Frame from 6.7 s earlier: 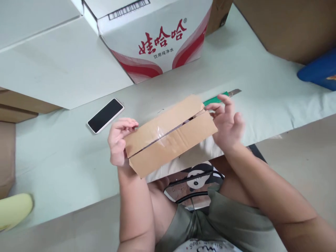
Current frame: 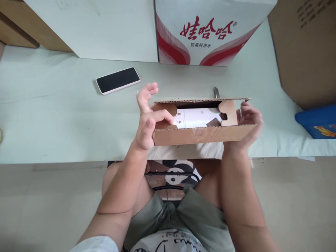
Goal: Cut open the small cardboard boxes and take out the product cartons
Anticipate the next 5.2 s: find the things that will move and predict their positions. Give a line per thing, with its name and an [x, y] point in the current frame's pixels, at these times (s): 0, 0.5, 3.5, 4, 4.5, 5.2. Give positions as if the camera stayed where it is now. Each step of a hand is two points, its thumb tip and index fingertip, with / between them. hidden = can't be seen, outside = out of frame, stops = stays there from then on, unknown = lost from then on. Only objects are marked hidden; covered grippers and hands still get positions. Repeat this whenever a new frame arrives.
white Super Meal carton: [198, 118] [198, 118] hidden hidden outside outside
left hand: [150, 127]/[167, 127] [133, 126]/[155, 126] [193, 191]/[176, 145] unknown

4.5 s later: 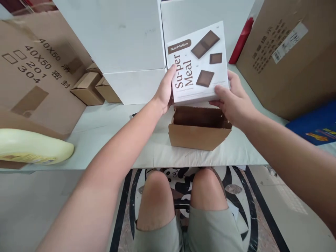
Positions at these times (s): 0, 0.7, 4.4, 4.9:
small brown cardboard box: [200, 129] [200, 129] [251, 94] [236, 80]
white Super Meal carton: [198, 64] [183, 71] hidden hidden
left hand: [177, 61]/[188, 74] [170, 66]/[174, 73] [160, 117]/[166, 122] [162, 116]/[167, 120]
right hand: [212, 85]/[216, 71] [192, 70]/[192, 76] [247, 104]/[295, 91] [231, 91]/[259, 85]

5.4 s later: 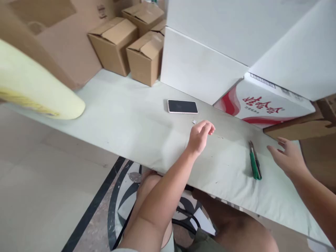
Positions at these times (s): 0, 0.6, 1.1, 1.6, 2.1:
small brown cardboard box: [145, 57] [145, 57] [147, 62] [182, 138] [231, 169]
left hand: [211, 122]/[213, 132] [153, 106]/[161, 114] [151, 107]/[159, 114] [147, 101]/[151, 102] [230, 143]/[231, 140]
right hand: [265, 144]/[269, 138] [140, 80]/[136, 62] [144, 75]/[144, 61] [213, 154]/[211, 132] [259, 164]/[255, 160]

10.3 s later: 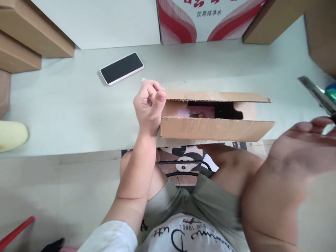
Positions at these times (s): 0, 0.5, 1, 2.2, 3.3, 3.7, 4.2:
small brown cardboard box: [215, 117] [215, 118] [216, 116] [221, 118] [196, 132] [198, 132] [189, 142]
pink cartoon product carton: [196, 113] [196, 113] [196, 113] [196, 113] [184, 122] [188, 121] [191, 116]
left hand: [158, 91]/[157, 104] [157, 106]/[182, 112] [157, 109]/[174, 117] [167, 118]/[159, 114] [158, 125]/[153, 125] [159, 122]/[157, 122] [130, 128]/[150, 114]

